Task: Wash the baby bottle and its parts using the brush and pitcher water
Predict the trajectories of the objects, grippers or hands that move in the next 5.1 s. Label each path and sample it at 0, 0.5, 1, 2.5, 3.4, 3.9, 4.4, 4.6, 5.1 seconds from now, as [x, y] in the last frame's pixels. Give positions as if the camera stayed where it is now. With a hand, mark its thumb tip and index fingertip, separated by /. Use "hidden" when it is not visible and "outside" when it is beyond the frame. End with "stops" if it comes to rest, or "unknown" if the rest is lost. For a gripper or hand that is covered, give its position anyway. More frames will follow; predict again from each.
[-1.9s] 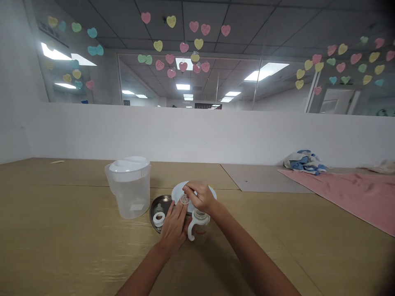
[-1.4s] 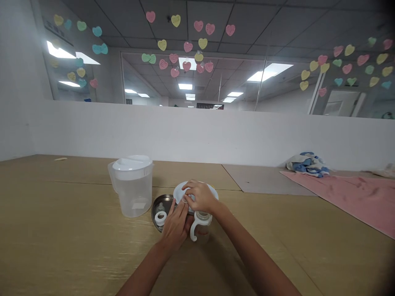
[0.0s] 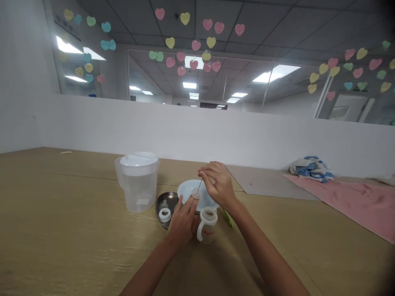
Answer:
clear silicone nipple with straw: [195, 197] [194, 196] [193, 195] [196, 190] [198, 175] [206, 189] [210, 203] stops
thin wire straw brush: [199, 186] [198, 184] [197, 185] hidden [194, 201] stops
left hand: [198, 217]/[200, 198] [196, 216]/[199, 197] [193, 218]/[198, 199] [193, 217]/[201, 205] [178, 210]/[182, 208] [168, 206]/[170, 197] [163, 211]/[167, 197] [163, 210]/[167, 197] [167, 210]/[169, 197]
right hand: [202, 173]/[198, 179] [206, 169]/[200, 174] [210, 167]/[204, 171] [198, 193]/[194, 194] [199, 177]/[196, 181] [200, 193]/[199, 195] [209, 214]/[204, 201] [208, 214]/[202, 201] [207, 208]/[201, 198]

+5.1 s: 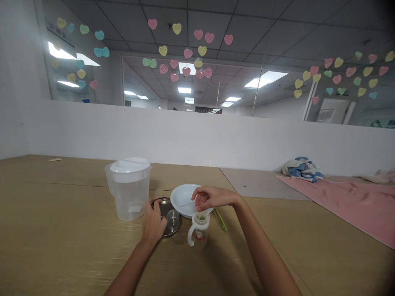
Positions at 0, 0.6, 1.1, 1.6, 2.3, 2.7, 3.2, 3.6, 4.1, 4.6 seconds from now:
white bottle collar ring: [163, 218] [163, 213] [158, 209] [161, 210] [163, 212] [164, 212] [164, 213] [165, 211] [165, 211] [164, 208]
left hand: [160, 216]/[162, 202] [159, 212]/[164, 204] [155, 206]/[160, 203] [159, 208]/[162, 204] [161, 209]/[164, 207] [160, 207]/[162, 204] [161, 208]/[163, 204] [164, 208]/[164, 207] stops

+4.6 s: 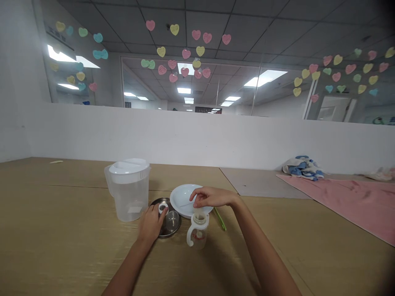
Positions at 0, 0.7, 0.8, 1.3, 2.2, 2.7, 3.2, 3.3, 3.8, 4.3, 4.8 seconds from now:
white bottle collar ring: [163, 208] [163, 209] [163, 203] [173, 204] [174, 199] [176, 201] [177, 198] [187, 190] [196, 213] stops
clear silicone nipple with straw: [199, 208] [198, 207] [195, 206] [185, 203] [167, 199] [171, 201] [173, 201] [183, 192] [196, 207] stops
left hand: [166, 208]/[162, 208] [161, 205]/[161, 206] [161, 202]/[161, 201] [168, 207]/[168, 204] [167, 208]/[166, 196] [173, 210]/[171, 201] [174, 208]/[168, 197] [175, 209]/[169, 196] [190, 228]/[187, 228] stops
right hand: [194, 207]/[190, 203] [193, 205]/[190, 201] [191, 203]/[188, 199] [171, 214]/[169, 201] [173, 211]/[171, 197] [174, 213]/[171, 200] [181, 206]/[177, 192] [188, 198]/[182, 185] [197, 219]/[192, 210] [192, 212]/[202, 210] [199, 210]/[193, 203]

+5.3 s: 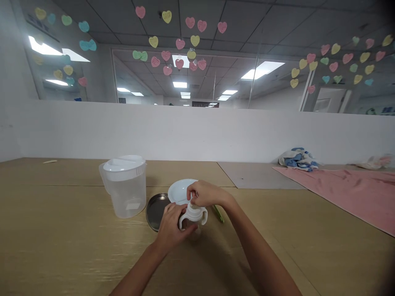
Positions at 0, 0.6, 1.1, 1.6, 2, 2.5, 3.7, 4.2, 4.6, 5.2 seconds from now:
clear dome bottle cap: hidden hidden hidden [170, 214] [164, 211] [188, 189] [194, 204] stops
left hand: [195, 225]/[190, 207] [193, 224]/[189, 209] [179, 212]/[181, 202] [178, 211]/[172, 213] [163, 207]/[167, 205] [184, 219]/[182, 208] [193, 231]/[190, 210] [194, 232]/[191, 209] [194, 231]/[191, 210] [196, 232]/[193, 213]
right hand: [195, 203]/[190, 202] [190, 212]/[201, 212] [191, 210]/[203, 209] [188, 210]/[202, 209] [174, 213]/[168, 193] [191, 197]/[181, 182] [199, 221]/[190, 204] stops

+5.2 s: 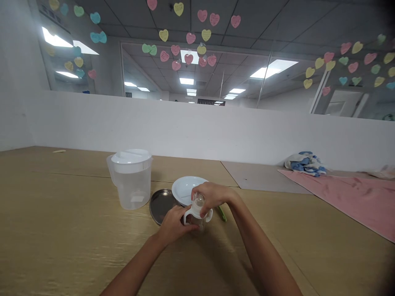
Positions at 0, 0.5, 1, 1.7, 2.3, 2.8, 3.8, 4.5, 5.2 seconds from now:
white bottle collar ring: [197, 210] [198, 210] [198, 210] [198, 210] [199, 209] [198, 208] [200, 206] [199, 207] [200, 199]
clear silicone nipple with straw: [199, 201] [200, 202] [200, 202] [201, 202] [201, 201] [200, 200] [200, 198] [200, 198] [200, 192]
clear dome bottle cap: [199, 200] [199, 199] [200, 199] [200, 197] [201, 196] [199, 195] hidden [186, 193] [186, 193]
right hand: [203, 217]/[193, 202] [202, 216]/[193, 201] [202, 215]/[192, 199] [202, 215]/[192, 199] [202, 213]/[192, 198] [202, 212]/[193, 194] [199, 205]/[188, 197] [199, 213]/[192, 201] [203, 190]/[194, 194]

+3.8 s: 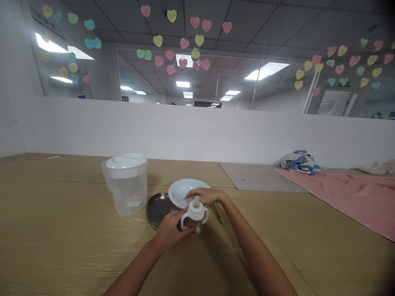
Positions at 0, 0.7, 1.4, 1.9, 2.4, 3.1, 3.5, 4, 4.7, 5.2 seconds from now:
white bottle collar ring: [196, 209] [195, 209] [196, 202] [201, 170] [195, 189] [190, 195] [192, 194] [201, 188] [195, 194] [171, 200]
clear silicone nipple with straw: [196, 201] [196, 201] [196, 194] [203, 164] [198, 184] [194, 191] [196, 190] [205, 183] [197, 188] [173, 196]
left hand: [195, 230]/[192, 208] [194, 228]/[192, 209] [194, 230]/[191, 208] [194, 230]/[190, 206] [180, 208]/[184, 205] [181, 210]/[187, 204] [183, 211]/[188, 204] [183, 210]/[188, 205] [180, 208]/[185, 205] [176, 205]/[170, 190]
right hand: [196, 207]/[185, 199] [195, 216]/[189, 204] [199, 193]/[190, 197] [205, 164]/[203, 161] [198, 181]/[196, 182] [195, 188]/[194, 189] [197, 186]/[196, 187] [205, 180]/[203, 180] [199, 186]/[195, 185] [174, 198]/[174, 194]

